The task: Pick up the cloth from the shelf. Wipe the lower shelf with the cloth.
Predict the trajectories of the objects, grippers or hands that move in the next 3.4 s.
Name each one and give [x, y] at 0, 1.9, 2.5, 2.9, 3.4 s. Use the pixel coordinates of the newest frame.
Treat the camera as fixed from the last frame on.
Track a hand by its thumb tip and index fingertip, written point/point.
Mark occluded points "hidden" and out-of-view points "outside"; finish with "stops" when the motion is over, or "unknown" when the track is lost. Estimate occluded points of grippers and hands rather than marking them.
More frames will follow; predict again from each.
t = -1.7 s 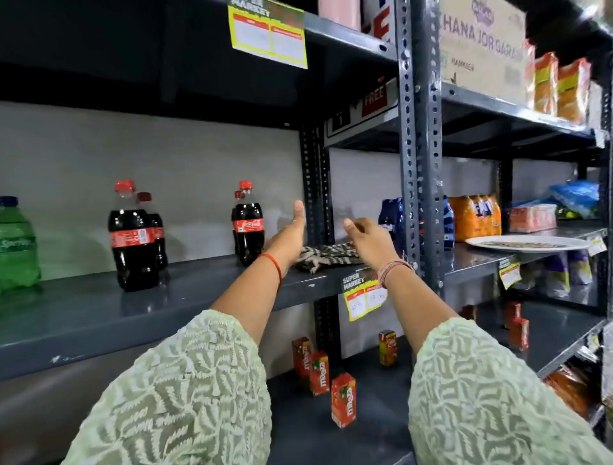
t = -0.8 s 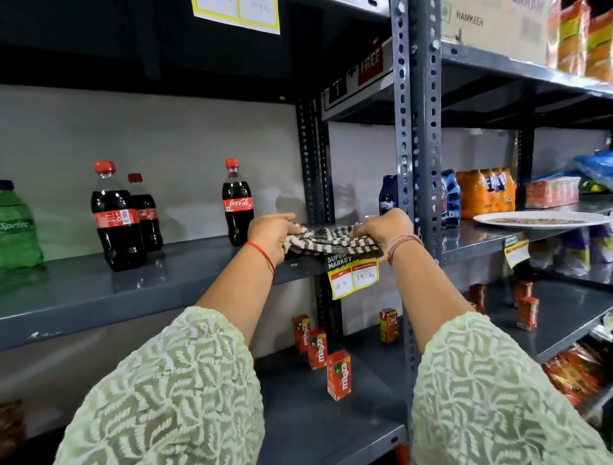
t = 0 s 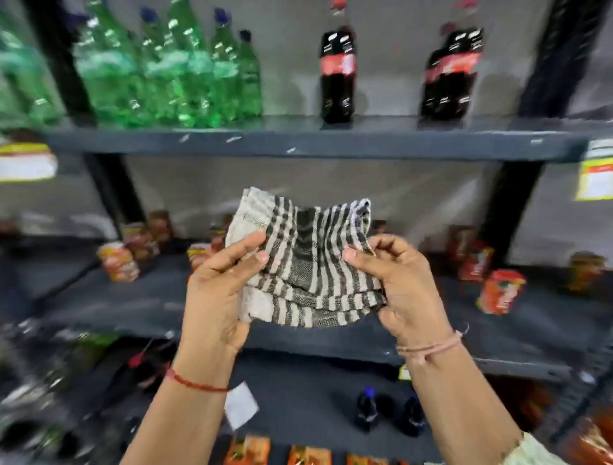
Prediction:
black and white checked cloth: [305, 261] [121, 306] [155, 312] [214, 320] [278, 327]
left hand: [273, 261]/[269, 237] [43, 321]/[42, 313] [71, 312]/[85, 302] [124, 314]/[135, 308] [184, 320]/[201, 305]
right hand: [340, 259]/[366, 247] [61, 317]/[69, 303] [94, 315]/[110, 299] [160, 316]/[175, 301] [228, 318]/[244, 303]

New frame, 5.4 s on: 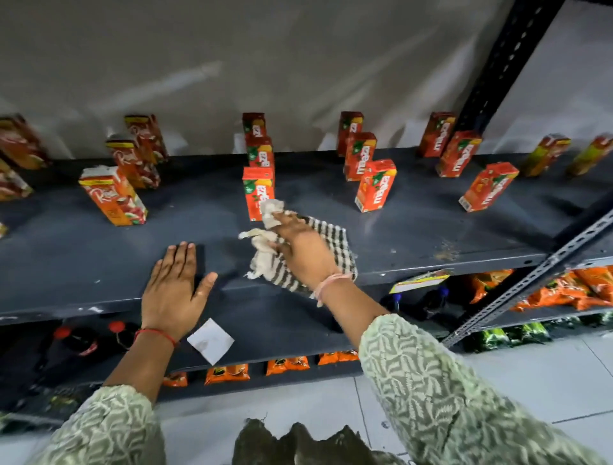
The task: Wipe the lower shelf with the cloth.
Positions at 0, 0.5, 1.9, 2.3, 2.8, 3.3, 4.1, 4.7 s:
black and white checked cloth: [302, 250] [309, 263] [464, 244] [497, 259] [520, 250] [502, 250] [422, 173] [402, 167]
left hand: [216, 270]/[188, 244] [182, 277]/[169, 249] [404, 254]/[377, 236] [418, 259]/[396, 225] [420, 261]/[397, 228] [421, 264]/[398, 228] [353, 251]/[324, 222] [341, 245]/[321, 231]
right hand: [279, 240]/[269, 220] [285, 257]/[271, 235] [442, 224]/[446, 214] [489, 239]/[492, 226] [508, 225]/[513, 223] [490, 230]/[491, 225] [426, 147]/[419, 145] [394, 156]/[398, 143]

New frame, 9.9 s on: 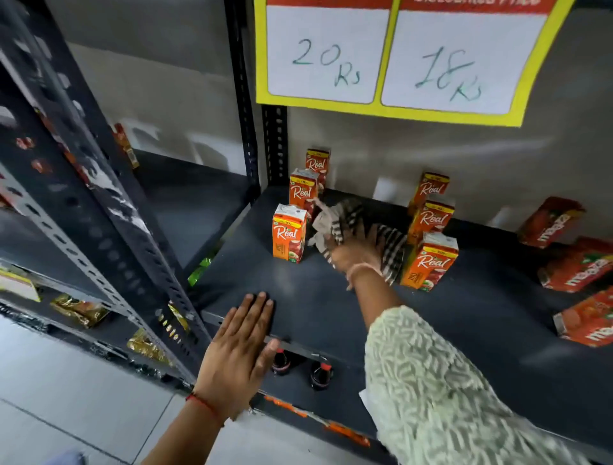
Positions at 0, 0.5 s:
black and white checked cloth: [358, 242] [338, 308]
right hand: [327, 233]/[345, 215] [302, 309]/[312, 277]

